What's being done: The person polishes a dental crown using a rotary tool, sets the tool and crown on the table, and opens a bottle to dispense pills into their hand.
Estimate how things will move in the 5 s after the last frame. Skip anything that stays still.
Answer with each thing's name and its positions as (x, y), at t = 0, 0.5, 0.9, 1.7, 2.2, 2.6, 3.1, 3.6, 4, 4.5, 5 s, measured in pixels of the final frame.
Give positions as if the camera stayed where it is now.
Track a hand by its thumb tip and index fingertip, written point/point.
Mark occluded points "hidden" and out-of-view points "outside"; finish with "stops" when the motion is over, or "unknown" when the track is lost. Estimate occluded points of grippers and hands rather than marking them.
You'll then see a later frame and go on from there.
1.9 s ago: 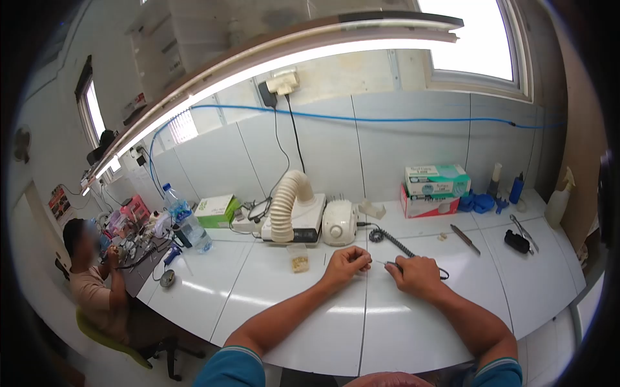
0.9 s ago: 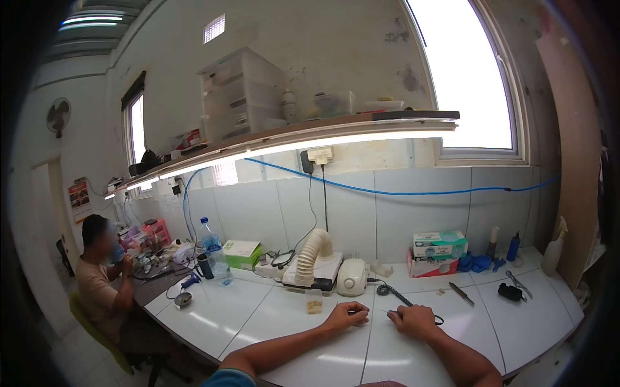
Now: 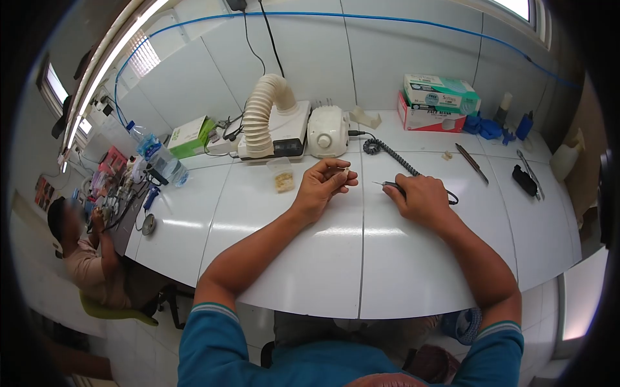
black rotary tool handpiece: (394, 186) (391, 184) (386, 194) stops
small ivory dental crown: (347, 172) (359, 185) (359, 191) (360, 194) stops
left hand: (345, 174)/(347, 165) (360, 188)/(359, 182) (358, 195)/(357, 190) (359, 200)/(358, 193) stops
right hand: (387, 189)/(404, 193) (382, 187)/(400, 193) (379, 199)/(397, 198) stops

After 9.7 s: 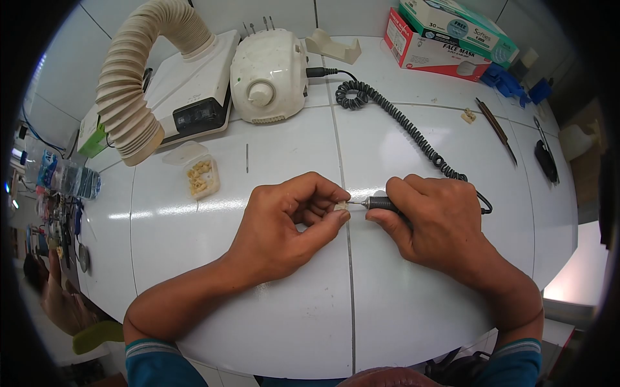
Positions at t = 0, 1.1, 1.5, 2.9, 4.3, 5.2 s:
left hand: (341, 219)/(341, 201) (337, 216)/(338, 201) (340, 216)/(336, 203) (331, 208)/(339, 204) (343, 218)/(334, 208) (343, 216)/(335, 205)

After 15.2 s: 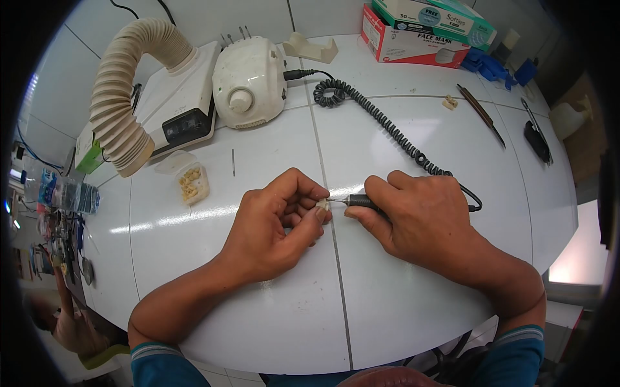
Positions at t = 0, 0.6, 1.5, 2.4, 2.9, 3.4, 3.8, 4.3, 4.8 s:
black rotary tool handpiece: (363, 201) (363, 201) (363, 201) (363, 201) (363, 201) (362, 200) (367, 193) (378, 167) (380, 167)
small ivory dental crown: (323, 205) (323, 204) (322, 205) (323, 205) (323, 205) (323, 205) (300, 167) (287, 160) (289, 160)
left hand: (320, 212)/(321, 199) (320, 210)/(320, 199) (321, 211)/(321, 200) (319, 212)/(320, 199) (319, 212)/(320, 200) (318, 211)/(319, 199) (299, 173)/(299, 159) (289, 166)/(295, 153) (287, 166)/(295, 152)

